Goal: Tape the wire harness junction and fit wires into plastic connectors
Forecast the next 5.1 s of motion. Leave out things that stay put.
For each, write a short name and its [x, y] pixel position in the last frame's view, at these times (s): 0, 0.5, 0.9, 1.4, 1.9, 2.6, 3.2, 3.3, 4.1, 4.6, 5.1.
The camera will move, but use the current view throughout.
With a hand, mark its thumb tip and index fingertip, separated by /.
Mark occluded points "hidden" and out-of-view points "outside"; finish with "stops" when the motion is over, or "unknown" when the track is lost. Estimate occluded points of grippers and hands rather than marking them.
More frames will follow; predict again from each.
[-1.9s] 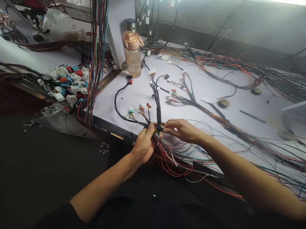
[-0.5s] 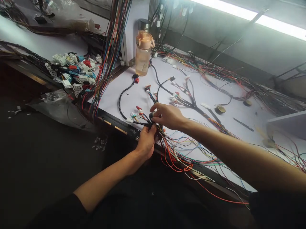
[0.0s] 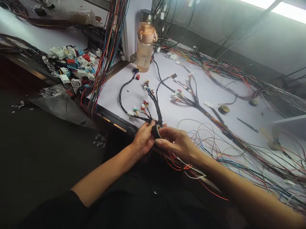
black tape roll: [156, 132] [175, 134] [170, 127] [160, 121] [151, 114] [150, 116] [152, 120] [153, 125] [163, 136] [165, 138] [175, 132]
left hand: [159, 120]/[155, 123] [158, 119]/[158, 122] [160, 121]/[161, 123] [159, 120]/[160, 121] [158, 120]/[156, 120] [156, 123]/[156, 124] [159, 128]/[154, 125] [159, 129]/[153, 126] [157, 119]/[157, 122] [162, 123]/[159, 123] [158, 124]/[156, 121]
right hand: [156, 141]/[155, 138] [173, 134]/[179, 141] [168, 128]/[167, 130] [163, 126]/[161, 129] [156, 122]/[150, 121] [148, 114]/[153, 117] [154, 130]/[152, 129] [154, 135]/[154, 135] [160, 144]/[163, 147] [163, 143]/[168, 149] [172, 129]/[182, 139]

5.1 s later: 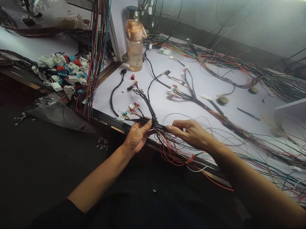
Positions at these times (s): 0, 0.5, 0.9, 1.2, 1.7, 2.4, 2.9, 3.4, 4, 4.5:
multicolored wire harness with loose wires: [155, 125] [158, 124] [158, 121] [158, 119] [157, 120] [159, 113] [156, 113] [157, 112] [159, 112] [157, 109]
black tape roll: [171, 130] [167, 124] [170, 113] [165, 119] [152, 132] [153, 124] [155, 118] [155, 118] [155, 118] [161, 128]
left hand: [153, 123]/[152, 120] [155, 122]/[154, 120] [155, 120]/[153, 116] [155, 119]/[152, 116] [155, 118]/[152, 115] [156, 109]/[155, 108] [149, 108]/[153, 109] [145, 106]/[153, 107] [147, 104]/[153, 109] [153, 97]/[151, 99]
right hand: [168, 127]/[179, 135] [166, 123]/[164, 125] [174, 116]/[172, 117] [163, 121]/[162, 123] [161, 125]/[159, 130] [155, 137]/[159, 125] [152, 135]/[153, 124] [154, 143]/[152, 136] [157, 116]/[157, 107] [159, 114]/[163, 119]

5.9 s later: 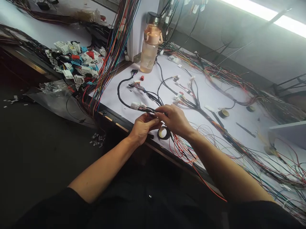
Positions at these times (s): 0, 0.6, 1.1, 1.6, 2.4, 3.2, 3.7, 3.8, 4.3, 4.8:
multicolored wire harness with loose wires: [162, 116] [163, 118] [169, 113] [169, 115] [165, 119] [168, 121] stops
black tape roll: [164, 133] [164, 133] [164, 133] [164, 133] [159, 130] [187, 117] hidden hidden hidden [170, 115]
left hand: [161, 119]/[158, 117] [158, 116]/[157, 116] [160, 113]/[156, 112] [161, 113]/[158, 113] [165, 115]/[158, 118] [172, 117]/[173, 119] [173, 121]/[172, 123] [173, 122]/[172, 124] [171, 121]/[173, 122] [172, 120]/[170, 124]
right hand: [157, 113]/[155, 113] [158, 112]/[157, 110] [224, 112]/[222, 113] [200, 119]/[197, 116] [160, 137]/[160, 133] [177, 120]/[182, 120] [171, 121]/[177, 125] [170, 122]/[177, 125] [170, 123]/[175, 125] [169, 118]/[174, 119]

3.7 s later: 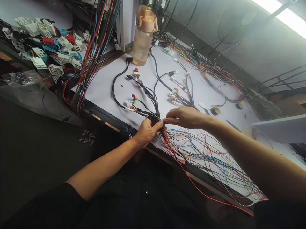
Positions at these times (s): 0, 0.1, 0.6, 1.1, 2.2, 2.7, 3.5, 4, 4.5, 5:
multicolored wire harness with loose wires: [160, 121] [160, 121] [160, 120] [158, 121] [156, 125] [157, 123] stops
black tape roll: hidden hidden hidden [164, 113] [178, 114] [172, 117] stops
black-taped branched wire harness: [193, 106] [193, 106] [193, 106] [193, 106] [193, 106] [193, 106] [193, 106] [200, 106] [195, 105] [194, 104]
left hand: [166, 121]/[166, 123] [166, 122]/[166, 124] [165, 122]/[166, 122] [166, 120]/[164, 124] [146, 122]/[141, 118] [143, 113]/[141, 115] [142, 112]/[140, 113] [141, 113]/[140, 113] [139, 115]/[140, 114] [136, 112]/[142, 113]
right hand: [164, 121]/[170, 124] [164, 122]/[171, 125] [164, 123]/[169, 124] [162, 117]/[167, 118] [176, 116]/[175, 118] [170, 120]/[170, 122] [181, 103]/[182, 99] [202, 92]/[199, 95] [202, 96]/[201, 97] [182, 104]/[183, 101]

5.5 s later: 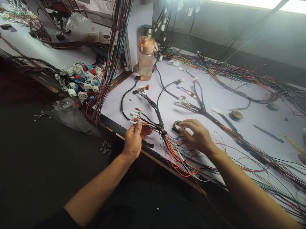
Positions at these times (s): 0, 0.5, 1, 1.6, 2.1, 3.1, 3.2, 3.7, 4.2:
multicolored wire harness with loose wires: [163, 132] [160, 133] [161, 135] [161, 135] [161, 135] [161, 135] [162, 134] [159, 135] [154, 134]
black tape roll: [178, 127] [177, 123] [157, 135] [153, 152] [158, 149] [173, 130] [173, 130] [163, 126] [156, 124]
left hand: [141, 121]/[146, 124] [140, 130]/[140, 129] [153, 146]/[151, 135] [147, 154]/[147, 157] [148, 168]/[151, 170] [144, 134]/[145, 134] [144, 130]/[146, 132] [145, 130]/[146, 131] [149, 135]/[148, 131]
right hand: [180, 129]/[179, 125] [180, 128]/[177, 129] [162, 142]/[161, 144] [154, 162]/[154, 157] [160, 158]/[162, 153] [168, 142]/[166, 132] [169, 142]/[167, 131] [158, 138]/[157, 129] [151, 133]/[150, 127]

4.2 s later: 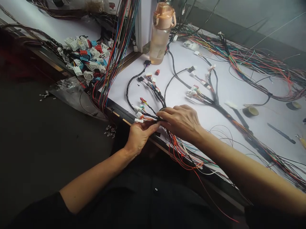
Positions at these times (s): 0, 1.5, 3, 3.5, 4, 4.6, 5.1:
multicolored wire harness with loose wires: [164, 123] [170, 124] [177, 127] [182, 129] [177, 128] [173, 127] [178, 121]
black tape roll: [164, 112] [158, 114] [170, 117] [169, 116] [161, 117] [163, 133] [167, 130]
left hand: [159, 123]/[157, 118] [156, 130]/[156, 127] [161, 126]/[161, 123] [162, 127]/[165, 126] unknown
right hand: [160, 121]/[159, 115] [162, 119]/[152, 113] [174, 115]/[166, 115] [169, 115]/[159, 106] [169, 119]/[162, 116] [168, 116]/[160, 114] [173, 110]/[166, 104]

